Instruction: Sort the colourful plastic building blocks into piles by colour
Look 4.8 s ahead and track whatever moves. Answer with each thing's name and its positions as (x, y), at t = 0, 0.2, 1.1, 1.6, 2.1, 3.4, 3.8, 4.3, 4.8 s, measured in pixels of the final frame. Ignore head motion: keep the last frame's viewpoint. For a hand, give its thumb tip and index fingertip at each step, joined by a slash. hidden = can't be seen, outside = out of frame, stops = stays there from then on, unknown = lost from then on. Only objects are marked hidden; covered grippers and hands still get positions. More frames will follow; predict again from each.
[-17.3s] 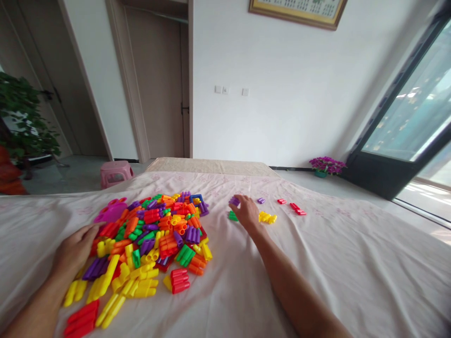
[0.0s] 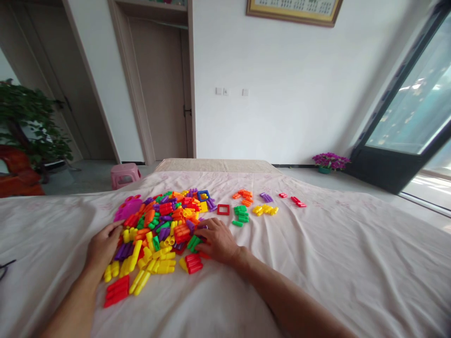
green three-tube block: (194, 244) (194, 244) (245, 213) stops
purple three-tube block: hidden hidden (209, 229) (209, 229) (210, 228) hidden (262, 190) stops
purple tube block: hidden hidden (205, 228) (205, 228) (205, 228) (205, 228) (205, 228) (228, 196) (254, 197)
right hand: (196, 251)/(194, 235) (195, 252)/(194, 237) (242, 210)/(241, 208) (221, 226)/(219, 217) (212, 234)/(211, 225) unknown

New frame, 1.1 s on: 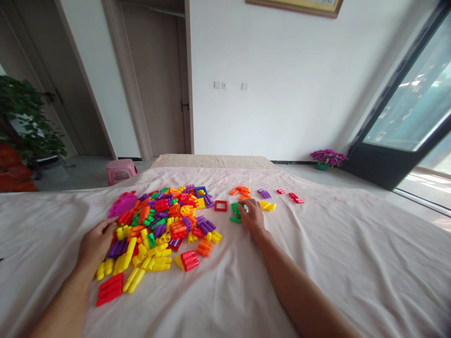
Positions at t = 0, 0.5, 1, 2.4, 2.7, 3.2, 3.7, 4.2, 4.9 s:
purple three-tube block: (206, 225) (206, 225) (207, 224) hidden (260, 186) stops
purple tube block: (198, 232) (198, 232) (198, 232) (198, 232) (198, 232) (226, 192) (252, 193) (269, 193) (269, 193)
purple tube block: (187, 223) (187, 223) (187, 223) (187, 223) (187, 223) (187, 223) (187, 223) (187, 223) (209, 199)
right hand: (240, 206)/(239, 204) (218, 222)/(216, 213) (209, 231)/(209, 221) unknown

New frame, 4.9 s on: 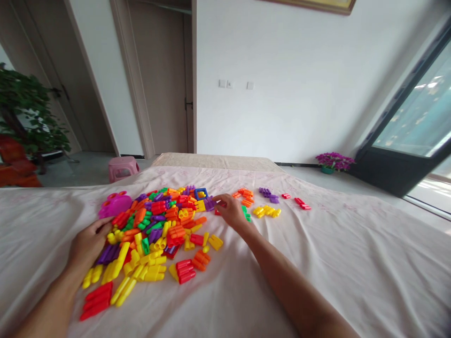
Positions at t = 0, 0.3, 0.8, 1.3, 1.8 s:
purple tube block: (209, 203) (255, 191) (261, 195) (267, 200) (267, 200)
purple tube block: (209, 204) (209, 204) (209, 204) (208, 203) (220, 193)
right hand: (217, 206)/(212, 201) (260, 194)/(257, 189) (254, 195)/(249, 192) (209, 209)/(210, 201) (223, 196)/(221, 192)

